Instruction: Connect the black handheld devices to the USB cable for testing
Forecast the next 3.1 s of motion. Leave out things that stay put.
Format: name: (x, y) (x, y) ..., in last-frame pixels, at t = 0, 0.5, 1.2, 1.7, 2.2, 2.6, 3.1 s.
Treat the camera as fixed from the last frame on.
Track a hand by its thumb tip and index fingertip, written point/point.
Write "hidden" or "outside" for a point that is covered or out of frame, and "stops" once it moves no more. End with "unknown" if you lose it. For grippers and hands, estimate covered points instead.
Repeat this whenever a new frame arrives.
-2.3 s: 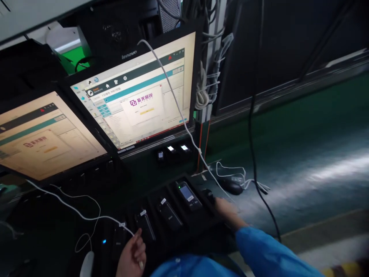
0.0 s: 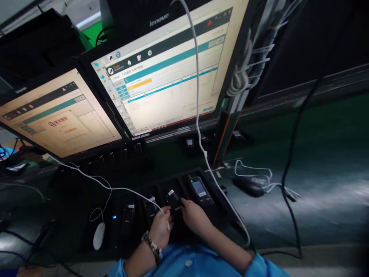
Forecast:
white USB cable: (198, 127) (199, 125) (202, 124) (208, 123) (206, 125) (213, 122) (208, 121)
black handheld device: (175, 204) (166, 217) (162, 221) (161, 212) (156, 209) (158, 210) (165, 213)
left hand: (170, 210)/(170, 207) (161, 206)/(164, 205) (162, 214)/(164, 213) (162, 216)/(163, 214) (160, 217)/(160, 210) (163, 218)/(163, 210) (170, 219)/(168, 210)
right hand: (185, 208)/(179, 201) (180, 219)/(169, 211) (173, 224)/(167, 219) (174, 226)/(170, 220) (177, 213)/(177, 225) (176, 219)/(183, 234) (180, 220)/(187, 233)

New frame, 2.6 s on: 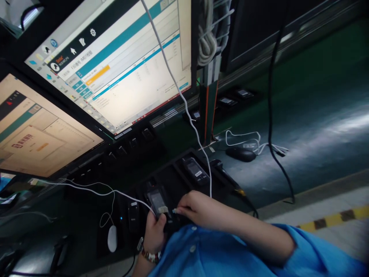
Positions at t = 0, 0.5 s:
black handheld device: (158, 203) (166, 203)
left hand: (162, 212)/(162, 202) (170, 209)/(167, 201)

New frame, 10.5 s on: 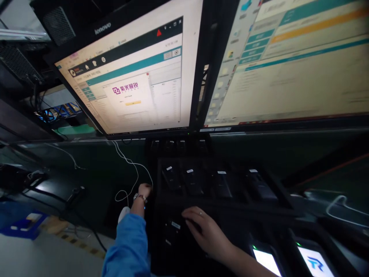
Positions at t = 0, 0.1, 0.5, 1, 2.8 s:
white USB cable: hidden (135, 163) (160, 170) (187, 174) (171, 177)
black scanner with blue light: hidden (144, 210) (146, 210) (139, 204) (145, 208)
right hand: (186, 220)/(180, 218) (182, 217)/(178, 215) (202, 215)/(200, 226) (237, 233)/(226, 235) (201, 225)/(200, 237)

